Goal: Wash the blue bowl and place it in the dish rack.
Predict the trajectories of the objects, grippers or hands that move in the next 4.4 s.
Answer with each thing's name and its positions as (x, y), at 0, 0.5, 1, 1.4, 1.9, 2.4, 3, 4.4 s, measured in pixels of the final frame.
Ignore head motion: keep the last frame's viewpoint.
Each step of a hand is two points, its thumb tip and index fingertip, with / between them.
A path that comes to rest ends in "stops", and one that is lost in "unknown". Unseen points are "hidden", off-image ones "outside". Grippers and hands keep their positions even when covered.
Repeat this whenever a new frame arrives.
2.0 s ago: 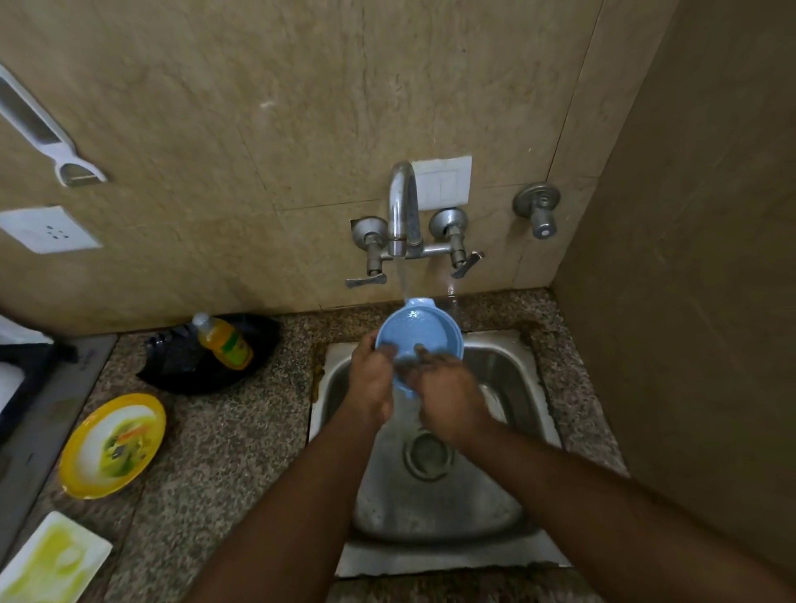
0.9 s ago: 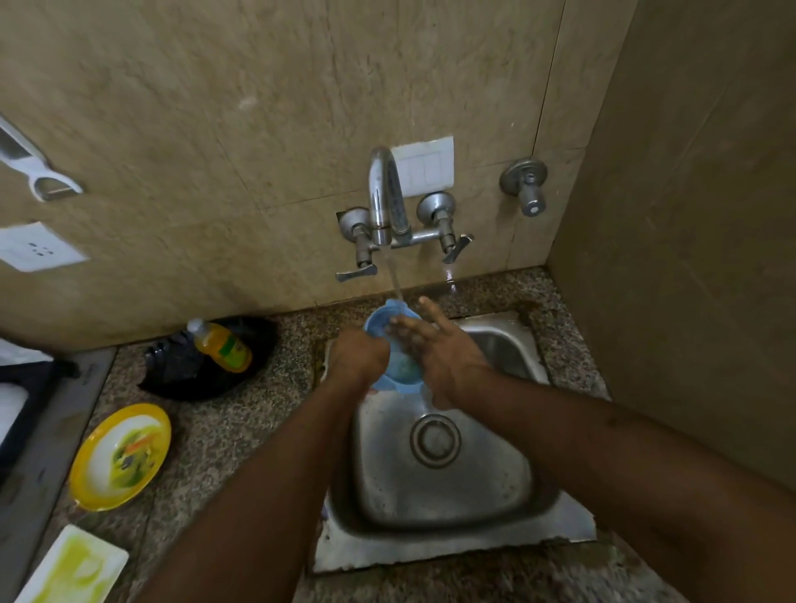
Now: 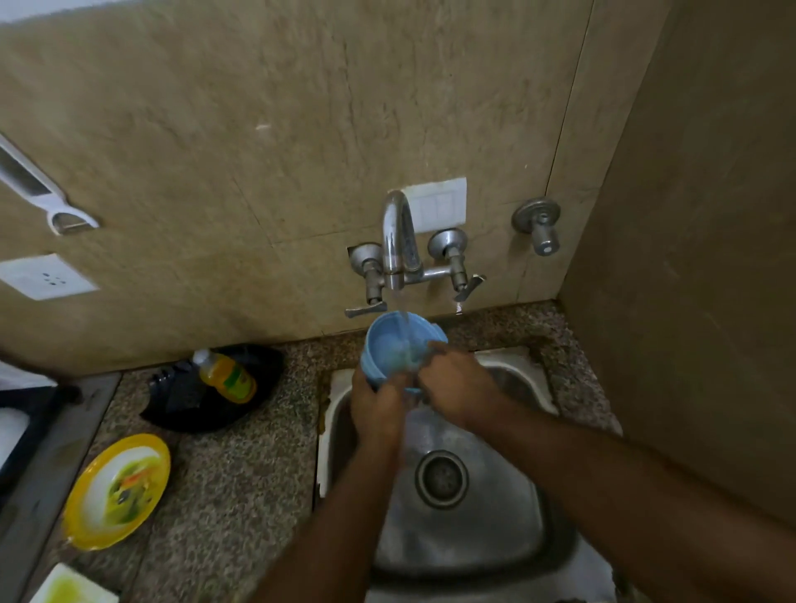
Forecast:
blue plastic bowl: (402, 349) (395, 353) (404, 390) (408, 376) (416, 377) (412, 368) (399, 363) (424, 401)
left hand: (410, 377)/(386, 359) (382, 373)/(378, 361) (384, 400)/(391, 379) (398, 399)/(396, 371) (381, 368)/(399, 377) (379, 362)/(396, 369) (370, 354)/(384, 360) (401, 376)/(395, 398)
right hand: (425, 382)/(424, 375) (435, 376)/(424, 361) (445, 402)/(426, 380) (441, 396)/(443, 379) (427, 439)/(412, 422) (422, 418)/(417, 405) (420, 400)/(422, 392) (435, 337)/(441, 352)

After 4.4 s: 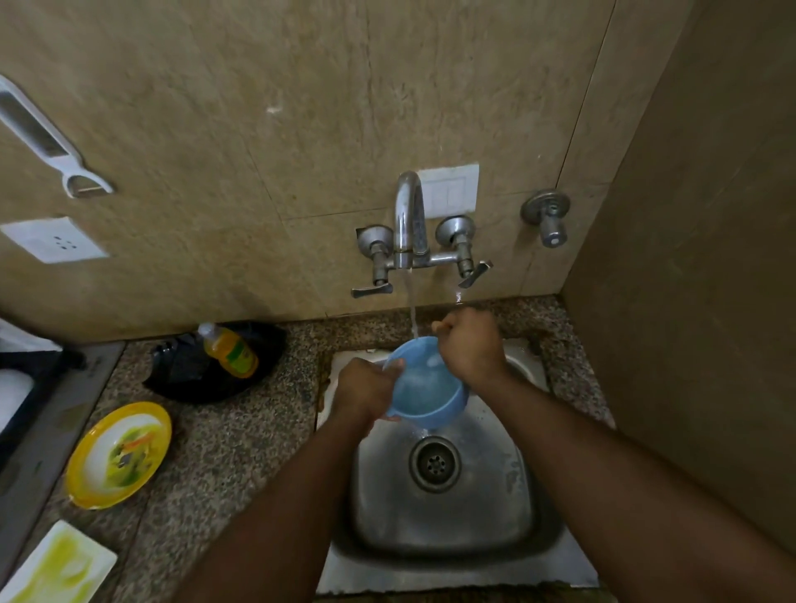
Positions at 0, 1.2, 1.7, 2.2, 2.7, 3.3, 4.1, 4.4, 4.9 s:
blue plastic bowl: (424, 383) (411, 343) (421, 355) (413, 327) (404, 348) (417, 336) (425, 352) (422, 353) (406, 360)
left hand: (402, 358)/(396, 379) (377, 321)/(392, 323) (386, 348)/(412, 380) (376, 327)/(397, 337) (388, 339)/(389, 331) (389, 340)/(399, 356) (370, 351)/(403, 373) (389, 327)/(415, 347) (394, 318)/(412, 325)
right hand: (438, 321)/(443, 336) (428, 336)/(418, 339) (443, 352)/(425, 323) (444, 353)/(420, 316) (430, 345)/(422, 329) (437, 313)/(430, 312) (448, 342)/(441, 311) (446, 379)/(428, 317) (415, 359)/(397, 323)

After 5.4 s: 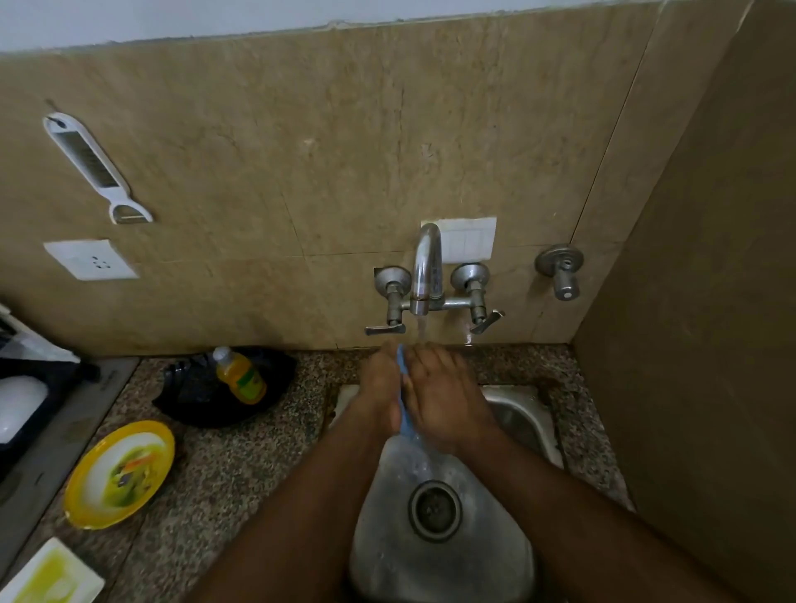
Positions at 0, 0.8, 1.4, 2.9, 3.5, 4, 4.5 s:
blue plastic bowl: (404, 393) (403, 412) (419, 407) (408, 399) (406, 380) (440, 372) (413, 396)
left hand: (391, 340)/(423, 356) (391, 330)/(429, 351) (398, 321)/(424, 358) (380, 371)/(404, 381) (369, 374)/(405, 384) (407, 345)/(425, 353) (388, 394)/(396, 374)
right hand: (405, 378)/(408, 354) (401, 365)/(404, 371) (416, 342)/(414, 358) (417, 352)/(433, 352) (390, 390)/(427, 317) (443, 410)/(455, 344) (468, 374)/(471, 352)

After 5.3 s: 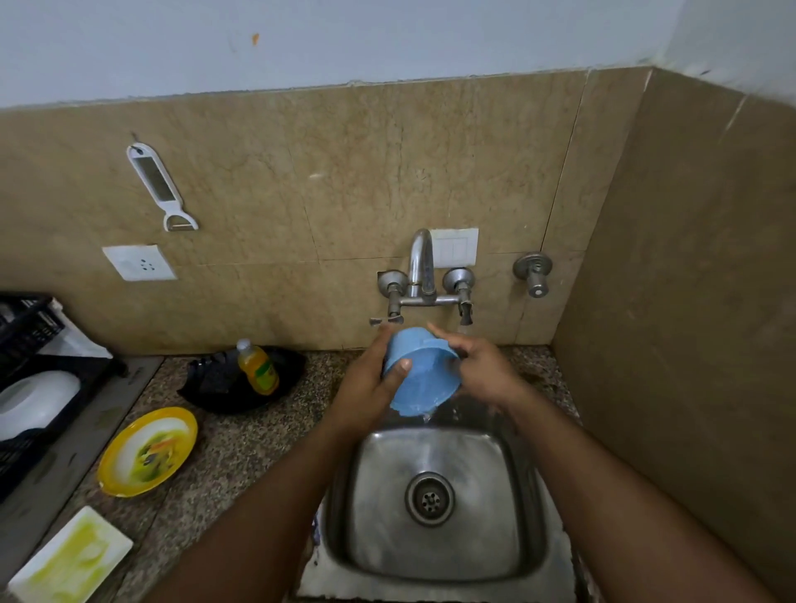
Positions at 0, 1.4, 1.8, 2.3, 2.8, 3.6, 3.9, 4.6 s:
blue plastic bowl: (422, 370) (401, 350) (390, 374) (322, 431) (34, 419) outside outside outside
left hand: (410, 358)/(402, 329) (406, 337)/(376, 314) (405, 370)/(372, 355) (341, 418)/(314, 396) (10, 411)/(3, 407) outside outside outside
right hand: (448, 366)/(425, 330) (430, 352)/(430, 304) (422, 369)/(427, 362) (373, 422)/(371, 430) (135, 412)/(131, 418) outside outside (62, 462)/(53, 464)

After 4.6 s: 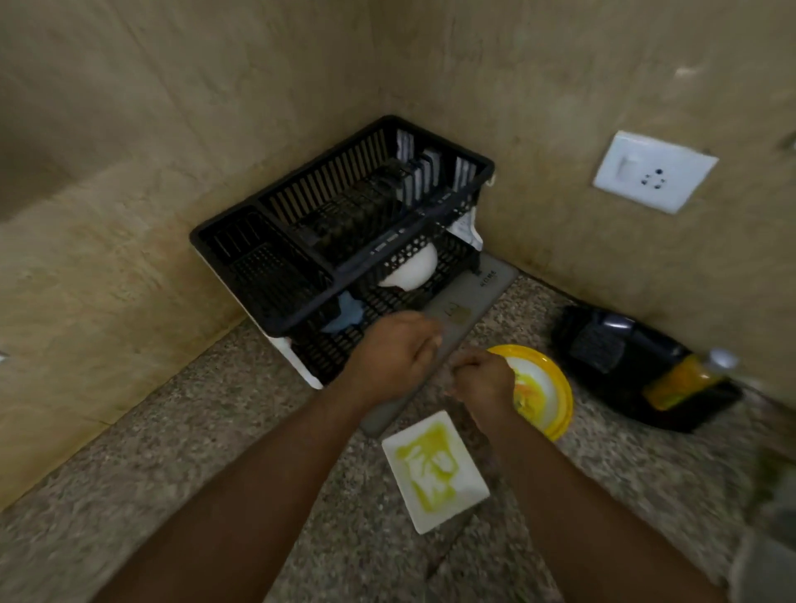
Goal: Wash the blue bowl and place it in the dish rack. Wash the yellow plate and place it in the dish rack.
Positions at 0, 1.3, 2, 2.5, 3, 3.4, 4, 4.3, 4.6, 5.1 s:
yellow-rimmed plate: (532, 392) outside outside outside outside outside outside outside outside outside
left hand: (433, 338)/(434, 331) outside outside outside outside outside outside outside outside outside
right hand: (457, 370)/(447, 366) outside outside outside outside outside outside outside outside outside

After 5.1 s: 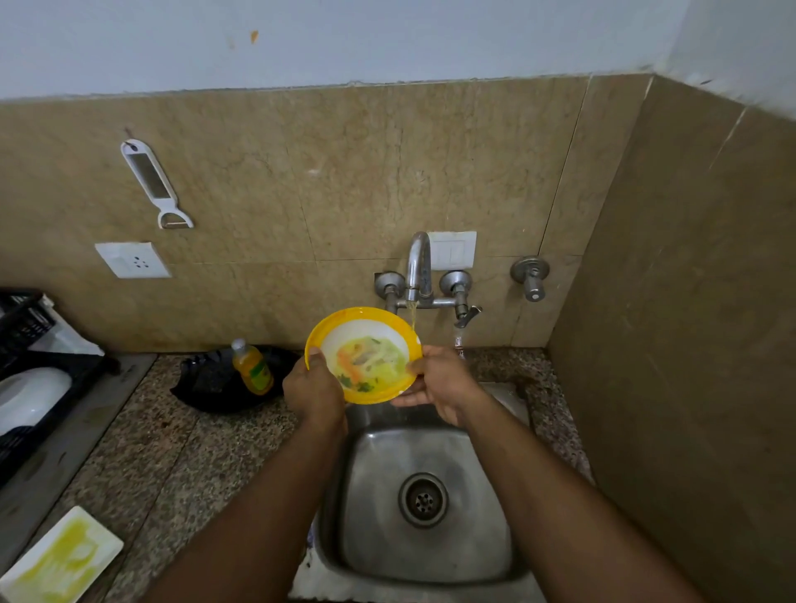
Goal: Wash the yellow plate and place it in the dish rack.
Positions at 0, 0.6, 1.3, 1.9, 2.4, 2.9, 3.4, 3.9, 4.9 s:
yellow-rimmed plate: (363, 356) (370, 362) (379, 360) (360, 354) (371, 350) (366, 361) (364, 351) (369, 351) (392, 365)
left hand: (313, 344)/(328, 350) (313, 345)/(329, 368) (337, 332)/(342, 348) (300, 347)/(314, 359) (334, 349)/(339, 356) (316, 340)/(321, 362) (310, 347)/(324, 364) (335, 340)/(341, 356) (358, 362)/(363, 367)
right hand: (409, 367)/(396, 360) (416, 354)/(408, 359) (422, 335)/(419, 358) (407, 362)/(396, 363) (421, 350)/(409, 358) (417, 356)/(406, 362) (415, 346)/(404, 359) (414, 331)/(405, 346) (428, 359)/(434, 341)

